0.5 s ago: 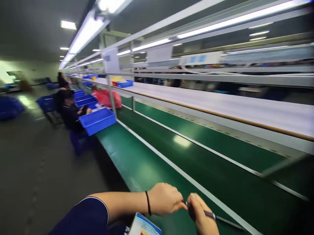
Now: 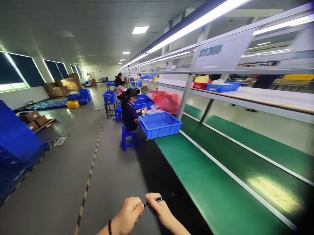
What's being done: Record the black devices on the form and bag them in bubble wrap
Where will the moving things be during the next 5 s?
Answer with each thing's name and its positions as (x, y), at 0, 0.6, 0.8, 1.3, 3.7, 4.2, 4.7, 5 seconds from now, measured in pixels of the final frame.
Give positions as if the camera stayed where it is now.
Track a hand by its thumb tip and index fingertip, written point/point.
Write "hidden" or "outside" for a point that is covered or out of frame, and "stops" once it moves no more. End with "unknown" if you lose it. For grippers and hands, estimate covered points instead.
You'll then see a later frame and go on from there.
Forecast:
black pen: (154, 202) (107, 136) (102, 130) (104, 111) (135, 97) (135, 97) (134, 98) (136, 100)
left hand: (145, 201)/(139, 216) (101, 141)/(102, 144) (97, 134)/(99, 140) (102, 113)/(101, 115) unknown
right hand: (146, 194)/(154, 209) (100, 137)/(105, 140) (97, 130)/(102, 131) (102, 111)/(103, 111) (133, 97)/(133, 98) (134, 97)/(134, 97) (134, 98)/(135, 98) (136, 100)/(137, 100)

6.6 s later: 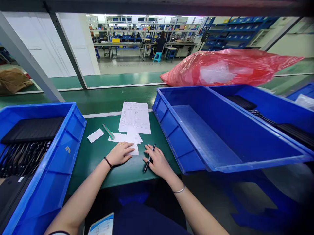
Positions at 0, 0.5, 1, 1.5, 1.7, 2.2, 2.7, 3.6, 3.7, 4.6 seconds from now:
black pen: (149, 159) (149, 160) (147, 168) (151, 168) (152, 167) (153, 155) (152, 137) (154, 135) (157, 135) (154, 138)
small white card: (133, 150) (135, 153) (138, 159) (140, 165) (141, 164) (142, 149) (141, 144) stops
pile of white paper slips: (128, 137) (128, 137) (128, 137) (126, 138) (118, 135) (113, 133) stops
left hand: (131, 156)/(134, 150) (132, 158)/(135, 152) (136, 164)/(132, 160) (140, 159)/(141, 145) (125, 154)/(124, 144) (140, 164)/(141, 155) (143, 164)/(142, 150) (139, 148)/(138, 156) (134, 146)/(133, 153) (139, 158)/(140, 150)
right hand: (146, 158)/(144, 153) (146, 159)/(144, 154) (144, 170)/(140, 164) (148, 171)/(145, 168) (149, 170)/(145, 167) (150, 153)/(147, 149) (143, 137)/(142, 137) (148, 136)/(147, 141) (148, 135)/(147, 140) (143, 139)/(144, 141)

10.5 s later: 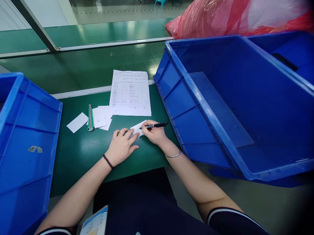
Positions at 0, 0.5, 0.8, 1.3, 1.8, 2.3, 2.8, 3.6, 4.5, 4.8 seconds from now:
black pen: (154, 126) (154, 125) (155, 126) (160, 122) (157, 124) (157, 125) (154, 126) (155, 124) stops
right hand: (144, 127)/(143, 130) (145, 127)/(144, 130) (145, 127)/(144, 130) (148, 122)/(145, 121) (146, 125)/(144, 123) (146, 126)/(144, 126) (144, 127)/(143, 129) (146, 127)/(145, 129) stops

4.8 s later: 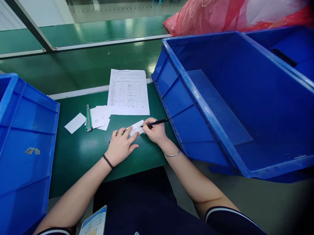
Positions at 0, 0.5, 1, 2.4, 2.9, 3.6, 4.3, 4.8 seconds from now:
black pen: (155, 123) (156, 123) (156, 122) (161, 119) (160, 122) (160, 122) (159, 122) (153, 126)
left hand: (138, 145)/(138, 134) (138, 145)/(138, 133) (137, 144)/(138, 133) (137, 144)/(136, 133) (137, 144)/(134, 135) (137, 144)/(134, 135) (137, 143)/(132, 134) (137, 143)/(134, 134)
right hand: (145, 125)/(144, 127) (146, 125)/(145, 127) (146, 124)/(145, 127) (147, 120)/(147, 120) (147, 122)/(146, 121) (147, 123)/(145, 123) (147, 123)/(146, 124) (142, 127)/(141, 129)

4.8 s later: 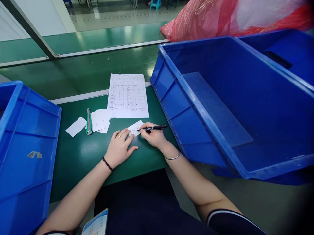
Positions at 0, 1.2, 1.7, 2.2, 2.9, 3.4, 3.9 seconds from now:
black pen: (153, 129) (152, 128) (152, 128) (155, 125) (156, 131) (132, 136) (130, 141)
right hand: (142, 129)/(141, 131) (142, 130)/(142, 133) (143, 130)/(142, 132) (145, 129)/(144, 131) (147, 126)/(141, 123) (124, 136)/(126, 140) (119, 143)/(122, 146)

